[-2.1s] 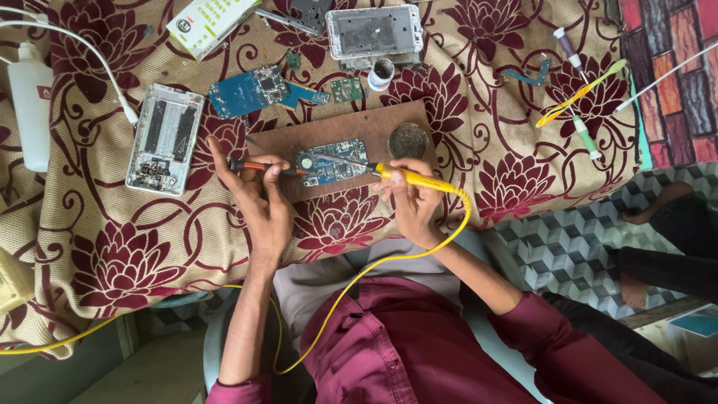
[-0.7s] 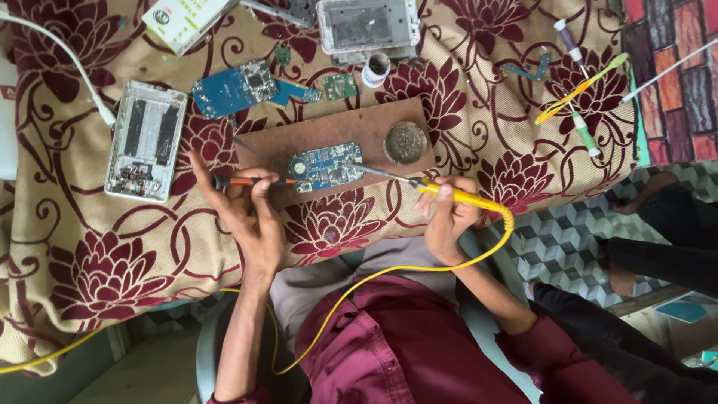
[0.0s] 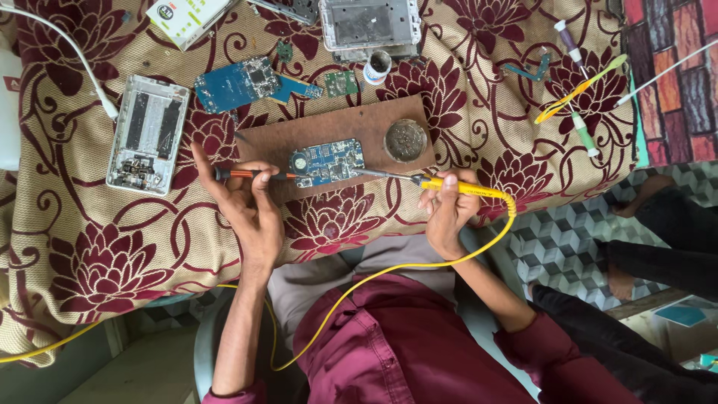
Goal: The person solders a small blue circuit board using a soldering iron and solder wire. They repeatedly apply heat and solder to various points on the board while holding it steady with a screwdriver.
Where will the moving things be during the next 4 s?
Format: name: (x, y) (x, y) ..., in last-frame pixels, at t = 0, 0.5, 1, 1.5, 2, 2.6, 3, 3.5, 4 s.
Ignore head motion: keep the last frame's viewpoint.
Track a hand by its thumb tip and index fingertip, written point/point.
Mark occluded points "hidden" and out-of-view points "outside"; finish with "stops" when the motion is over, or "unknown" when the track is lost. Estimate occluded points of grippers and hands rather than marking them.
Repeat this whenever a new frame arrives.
yellow soldering iron: (440, 184) (438, 183) (436, 181) (439, 183) (434, 190) (436, 188) (434, 175) (417, 180) (426, 159)
right hand: (452, 177)/(443, 177) (450, 176)/(440, 178) (442, 176)/(436, 178) (449, 176)/(440, 178) (443, 182)/(439, 185) (444, 181)/(441, 184) (438, 162)/(439, 175) (415, 169)/(434, 189) (431, 144)/(444, 171)

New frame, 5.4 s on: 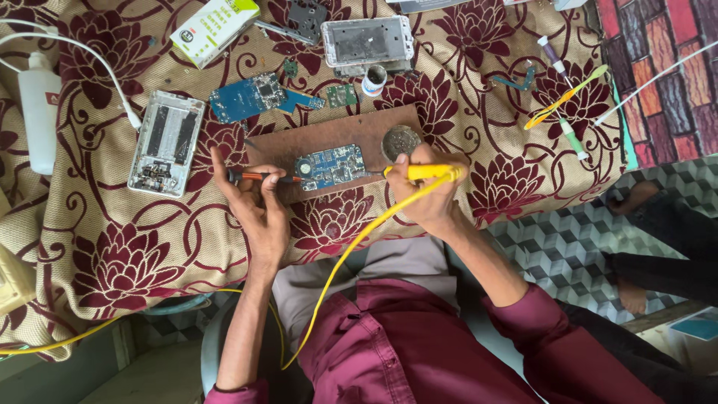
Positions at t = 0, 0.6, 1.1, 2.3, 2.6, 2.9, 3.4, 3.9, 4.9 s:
yellow soldering iron: (408, 172) (422, 157) (422, 158) (429, 159) (431, 160) (443, 162) (441, 167) (438, 171) (419, 169)
right hand: (400, 156)/(425, 165) (421, 147)/(427, 162) (416, 148)/(427, 159) (433, 147)/(430, 157) (438, 149)/(435, 160) (453, 151)/(451, 161) (455, 154)/(447, 162) (445, 157)/(444, 169) (423, 153)/(439, 173)

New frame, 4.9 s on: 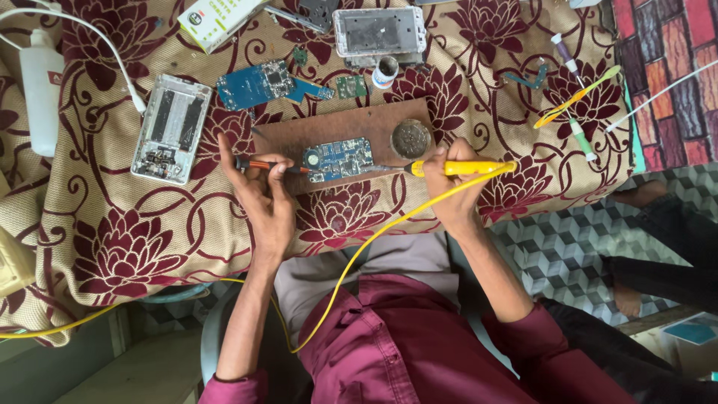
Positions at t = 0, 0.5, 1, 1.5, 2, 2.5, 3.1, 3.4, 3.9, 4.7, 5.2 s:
yellow soldering iron: (431, 168) (435, 167) (434, 170) (433, 178) (470, 162) (488, 166) (462, 182) (445, 191) (454, 191) (451, 172) (446, 175)
orange and black screwdriver: (265, 165) (265, 166) (264, 167) (265, 167) (285, 189) (331, 174) (276, 164) (263, 170) (272, 172) (265, 176) (263, 176)
left hand: (276, 168)/(216, 137) (277, 167)/(218, 139) (276, 167)/(217, 138) (275, 167)/(216, 139) (302, 186)/(261, 160) (333, 179)/(326, 174) (281, 159)/(275, 152) (267, 165)/(262, 162) (274, 170)/(273, 166) (268, 171)/(265, 168) (266, 171)/(264, 169)
right hand: (435, 152)/(450, 173) (437, 152)/(448, 166) (442, 153)/(458, 174) (441, 162)/(443, 180) (488, 151)/(474, 158) (515, 157)/(498, 158) (482, 174)/(462, 173) (442, 200)/(443, 181) (458, 186)/(457, 185) (460, 163)/(446, 166) (453, 167)/(441, 171)

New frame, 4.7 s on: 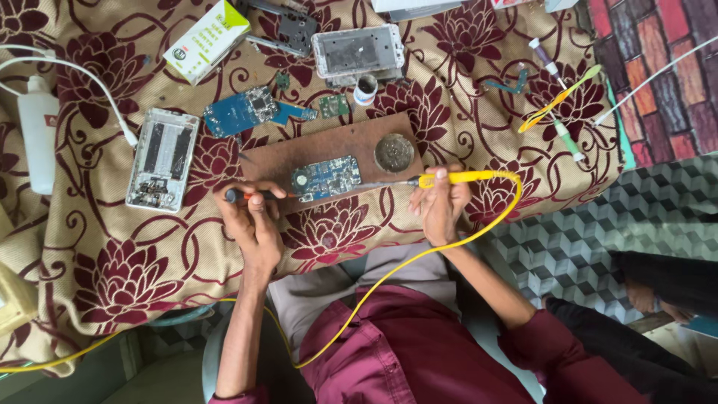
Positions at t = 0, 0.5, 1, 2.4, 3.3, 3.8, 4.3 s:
yellow soldering iron: (436, 180) (432, 183) (434, 180) (422, 190) (427, 177) (430, 174) (432, 170)
right hand: (444, 170)/(431, 174) (437, 174)/(427, 179) (441, 172)/(429, 175) (422, 176)/(428, 192) (431, 166)/(427, 184) (432, 161)/(426, 177) (433, 159)/(426, 174)

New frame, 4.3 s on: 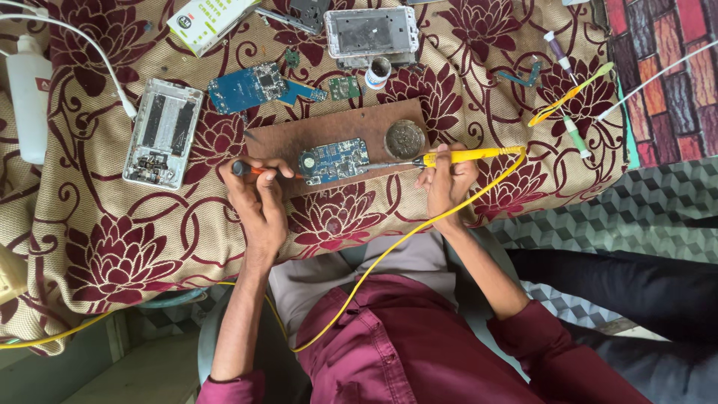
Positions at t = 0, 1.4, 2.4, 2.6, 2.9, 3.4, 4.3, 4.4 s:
yellow soldering iron: (440, 158) (416, 173) stops
right hand: (441, 147)/(433, 162) (417, 174)/(420, 166) (414, 173)/(414, 165) stops

